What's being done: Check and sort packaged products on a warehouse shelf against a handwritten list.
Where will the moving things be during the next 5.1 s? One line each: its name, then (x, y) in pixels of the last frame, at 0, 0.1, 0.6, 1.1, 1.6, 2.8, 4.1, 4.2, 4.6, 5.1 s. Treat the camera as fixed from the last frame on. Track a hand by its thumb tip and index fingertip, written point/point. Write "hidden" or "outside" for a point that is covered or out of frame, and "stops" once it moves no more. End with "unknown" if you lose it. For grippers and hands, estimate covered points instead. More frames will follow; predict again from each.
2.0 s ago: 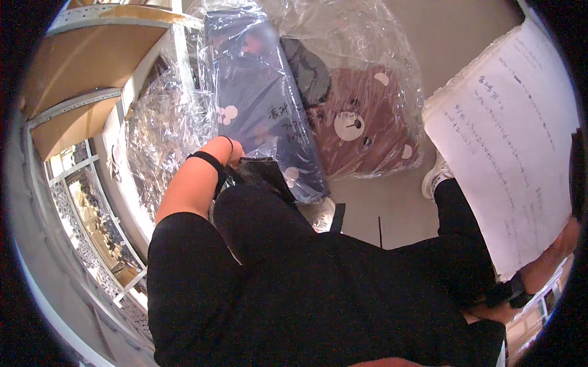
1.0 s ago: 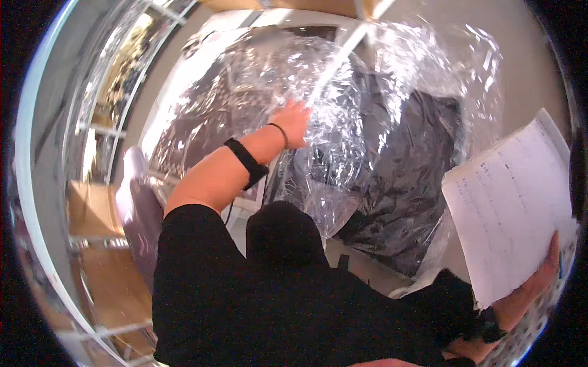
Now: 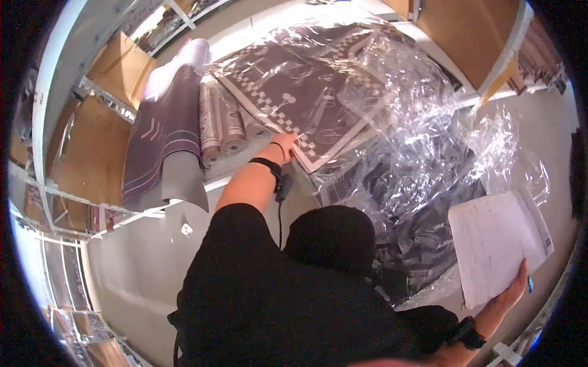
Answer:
handwritten paper list: (498, 243) (498, 243) (476, 196) (433, 169) (439, 180) (453, 204) (455, 213) (459, 202) (481, 224) (478, 226)
blue pen: (530, 284) (529, 285) (529, 239) (498, 190) (500, 205) (509, 248) (509, 254) (504, 250) (515, 267) (511, 260)
wrapped checker-bordered mat with cutout: (299, 92) (313, 91) (254, 25) (201, 119) (222, 101) stops
dark mat with pastel circles: hidden hidden (329, 45) (329, 45) (329, 45) (340, 45) (352, 45) (360, 58) stops
large clear plastic bag: hidden hidden (301, 75) (301, 75) (301, 75) (303, 58) hidden hidden (368, 84) (368, 84)
left hand: (298, 131)/(299, 136) (303, 134)/(307, 129) (184, 38)/(182, 33) (123, 140)/(115, 133) (193, 82)/(187, 70) (345, 96)/(345, 80) (375, 49)/(370, 44) (402, 32)/(396, 25) (483, 147)/(482, 167) (471, 195)/(482, 181)
right hand: (524, 265)/(517, 252) (524, 257)/(516, 247) (518, 212)/(507, 203) (473, 169)/(474, 166) (477, 187)/(483, 180) (485, 221)/(496, 221) (491, 232)/(493, 228) (491, 229)/(492, 221) (506, 247)/(506, 227) (498, 243)/(500, 227)

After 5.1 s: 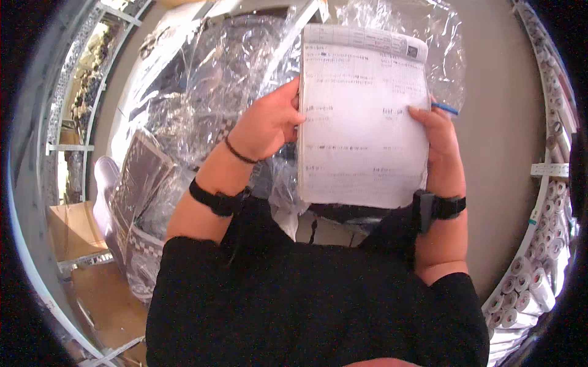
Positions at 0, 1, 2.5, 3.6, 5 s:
handwritten paper list: (364, 117) (359, 131) (363, 103) (363, 110) (360, 126)
left hand: (307, 112)/(325, 80) (303, 140)/(325, 98) (309, 141)/(317, 80) (304, 140)/(321, 83) (308, 147)/(327, 92)
right hand: (411, 108)/(403, 90) (404, 107)/(395, 103) (410, 106)/(411, 81) (411, 107)/(409, 83) (407, 107)/(397, 100)

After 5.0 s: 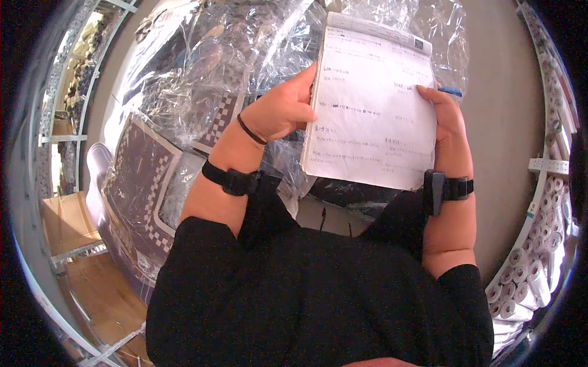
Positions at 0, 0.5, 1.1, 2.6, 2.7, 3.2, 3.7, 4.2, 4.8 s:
handwritten paper list: (372, 103) (375, 104) (372, 103) (368, 91) (365, 90) (376, 85) (402, 95) (413, 104) (405, 101)
blue pen: (449, 92) (451, 90) (447, 89) (446, 89) (445, 89) (451, 91) (465, 107) (477, 122) (473, 120)
large clear plastic bag: (170, 92) (170, 92) (170, 92) (170, 92) (170, 92) (170, 92) (173, 98) (173, 100) (170, 112)
left hand: (323, 118)/(340, 66) (324, 112)/(346, 64) (321, 112)/(342, 67) (322, 114)/(339, 51) (320, 115)/(337, 53) (295, 100)/(307, 63) (238, 73)/(230, 59) (231, 59)/(224, 58) (168, 86)/(169, 91)
right hand: (418, 87)/(407, 80) (419, 87)/(409, 80) (416, 84)/(405, 83) (418, 85)/(406, 80) (417, 85)/(404, 81) (420, 84)/(413, 75) (437, 98)/(431, 90) (447, 112)/(444, 101) (443, 113)/(441, 104)

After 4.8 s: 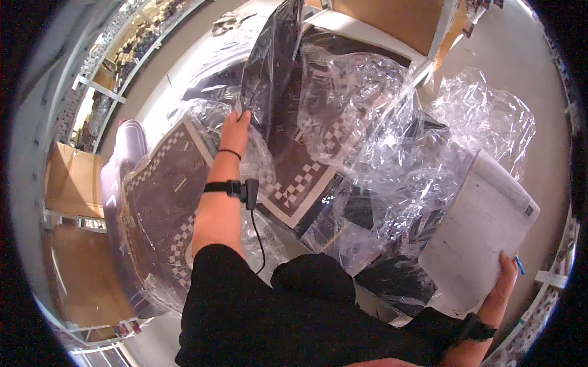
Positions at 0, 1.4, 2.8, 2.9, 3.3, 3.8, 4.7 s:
handwritten paper list: (478, 231) (473, 232) (473, 231) (472, 232) (469, 223) (462, 194) (453, 207)
blue pen: (519, 265) (519, 255) (519, 259) (519, 259) (515, 246) (507, 212) (509, 208)
dark mat with pastel circles: (268, 64) (304, 111) (316, 143) stops
large clear plastic bag: (234, 138) (245, 187) (267, 185) (241, 198) (234, 210) (227, 225) (217, 279)
left hand: (247, 112)/(245, 117) (228, 151)/(222, 144) (284, 228)/(261, 184) (270, 246)/(246, 217) (223, 242)/(204, 218) (209, 278)/(193, 278) (221, 366)/(207, 340)
right hand: (502, 255)/(502, 241) (503, 240)/(497, 230) (504, 242)/(496, 229) (503, 244)/(496, 230) (496, 234)/(490, 223) (487, 206)/(478, 197) (482, 209)/(479, 183)

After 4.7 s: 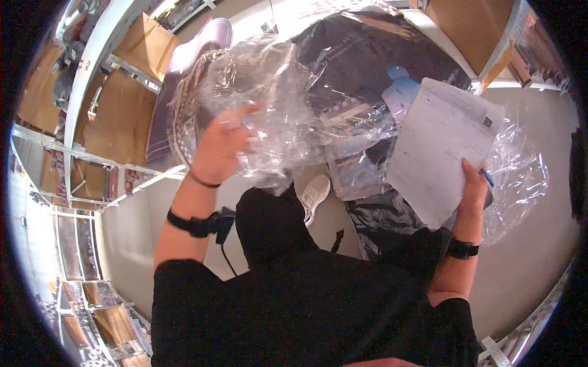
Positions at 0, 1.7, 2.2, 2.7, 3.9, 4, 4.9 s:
handwritten paper list: (443, 150) (357, 142) (387, 170) (415, 169) (415, 178) (415, 177) (421, 183)
blue pen: (487, 177) (391, 184) (431, 195) (450, 205) (453, 213) (453, 212) (459, 217)
dark mat with pastel circles: (367, 69) (367, 69) (367, 69) (367, 69) (384, 56) (384, 53) (376, 53)
large clear plastic bag: (266, 110) (303, 116) (275, 113) (261, 106) (254, 93) (252, 89) (266, 95)
left hand: (243, 135)/(248, 116) (304, 130)/(312, 117) (308, 85)/(318, 85) (335, 98)/(341, 71) (326, 59)/(328, 56) (326, 60)/(331, 55) (321, 83)/(324, 79)
right hand: (463, 159)/(468, 146) (365, 166)/(374, 153) (411, 179)/(419, 170) (436, 182)/(445, 177) (440, 187)/(447, 181) (440, 187)/(448, 180) (447, 193)/(455, 185)

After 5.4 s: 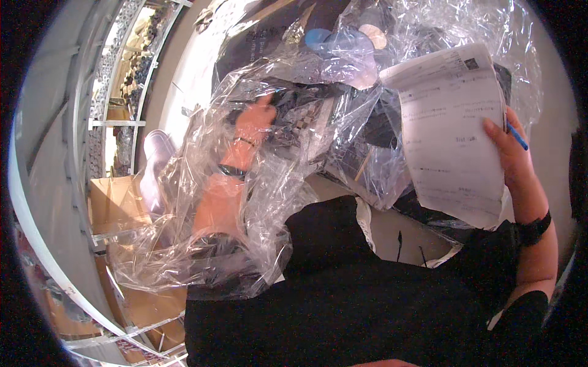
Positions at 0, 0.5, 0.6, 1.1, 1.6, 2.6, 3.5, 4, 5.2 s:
handwritten paper list: (450, 133) (448, 131) (446, 130) (446, 129) (456, 133) (454, 122) (467, 123) (464, 121) (564, 126)
blue pen: (516, 136) (518, 133) (517, 132) (519, 128) (522, 137) (523, 133) (529, 126) (523, 120) hidden
dark mat with pastel circles: (285, 41) (268, 43) (268, 43) (267, 35) (285, 38) (285, 44) stops
large clear plastic bag: (225, 188) (222, 196) (220, 197) (206, 203) (231, 186) (235, 171) (253, 180) (255, 184) (246, 176)
left hand: (266, 112)/(264, 93) (269, 143)/(265, 134) (266, 142)/(261, 136) (208, 99)/(206, 97) (268, 129)/(264, 126) (319, 101)/(315, 83) (324, 96)/(320, 84) (324, 97)/(319, 82) (286, 78)/(280, 67)
right hand: (487, 121)/(484, 102) (487, 116)/(483, 97) (484, 116)/(480, 97) (487, 112)/(483, 93) (493, 119)/(491, 102) (494, 118)/(489, 103) (504, 118)/(498, 107) (500, 111)/(493, 101) unknown

